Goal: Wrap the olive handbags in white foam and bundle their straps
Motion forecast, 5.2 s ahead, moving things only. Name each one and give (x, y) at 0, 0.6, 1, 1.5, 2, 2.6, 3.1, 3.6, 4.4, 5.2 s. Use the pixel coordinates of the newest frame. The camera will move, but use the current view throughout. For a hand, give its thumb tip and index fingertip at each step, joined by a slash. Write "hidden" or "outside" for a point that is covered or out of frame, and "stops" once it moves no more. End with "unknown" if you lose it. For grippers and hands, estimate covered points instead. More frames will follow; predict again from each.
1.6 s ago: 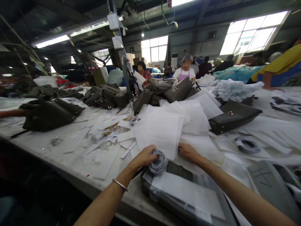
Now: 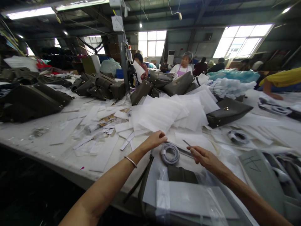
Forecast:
coiled plastic-wrapped strap: (170, 153) (173, 157) (167, 151) (165, 152) (166, 149) (164, 154) (165, 154) (164, 154) (167, 150) (168, 150)
narrow white paper strip: (188, 144) (180, 152) (180, 149) (167, 153) (168, 145) (166, 147) (170, 154) (167, 151) (170, 143) (170, 142)
left hand: (167, 139)/(165, 138) (171, 150)/(170, 148) (166, 147)/(166, 140) (166, 146)/(165, 143) (165, 145)/(164, 141) (165, 147)/(166, 142) (163, 135)/(163, 151) unknown
right hand: (191, 148)/(187, 151) (187, 157)/(185, 158) (188, 154)/(187, 156) (174, 163)/(168, 162) (169, 151)/(167, 152) (170, 146)/(163, 146) (168, 149)/(165, 150) (172, 152)/(165, 149) (171, 147)/(173, 149) (172, 147)/(174, 142)

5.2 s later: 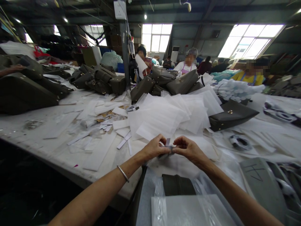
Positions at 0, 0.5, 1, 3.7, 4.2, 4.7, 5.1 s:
coiled plastic-wrapped strap: (167, 153) (164, 153) (165, 154) (152, 155) (163, 153) (167, 153) (169, 152)
narrow white paper strip: (170, 144) (169, 155) (168, 162) hidden (172, 139) (169, 139) (172, 141)
left hand: (171, 151)/(166, 144) (167, 146)/(163, 139) (169, 145)/(165, 142) (174, 143)/(167, 147) (173, 144)/(169, 145) (169, 141)/(168, 144) (172, 142)/(170, 145)
right hand: (172, 150)/(174, 145) (176, 161)/(174, 164) (173, 164)/(170, 159) unknown

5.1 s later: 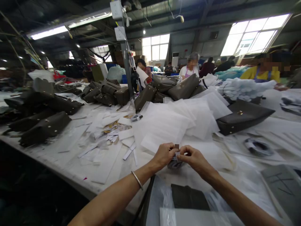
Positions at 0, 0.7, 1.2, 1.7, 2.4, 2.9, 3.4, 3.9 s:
narrow white paper strip: (177, 149) (177, 154) (176, 157) (175, 156) (174, 149) (174, 147) (174, 148) (175, 150)
left hand: (177, 150)/(175, 154) (179, 159)/(176, 153) (176, 160)/(177, 157) (175, 154)/(174, 152) (177, 151)/(173, 152) (177, 150)/(173, 153) (176, 150)/(173, 152) (177, 152)/(174, 151)
right hand: (177, 155)/(181, 156) (178, 156)/(178, 156) (182, 160)/(175, 158) (177, 154)/(174, 152) (257, 173)/(251, 170) outside outside (214, 179)/(210, 177)

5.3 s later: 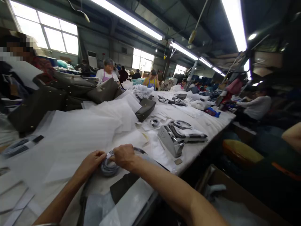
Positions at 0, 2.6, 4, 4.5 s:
brown hang tag with string: hidden outside (22, 165) hidden
left hand: (108, 153)/(105, 155) outside (6, 170)/(21, 161) unknown
right hand: (104, 159)/(114, 156) (111, 183)/(110, 175) unknown

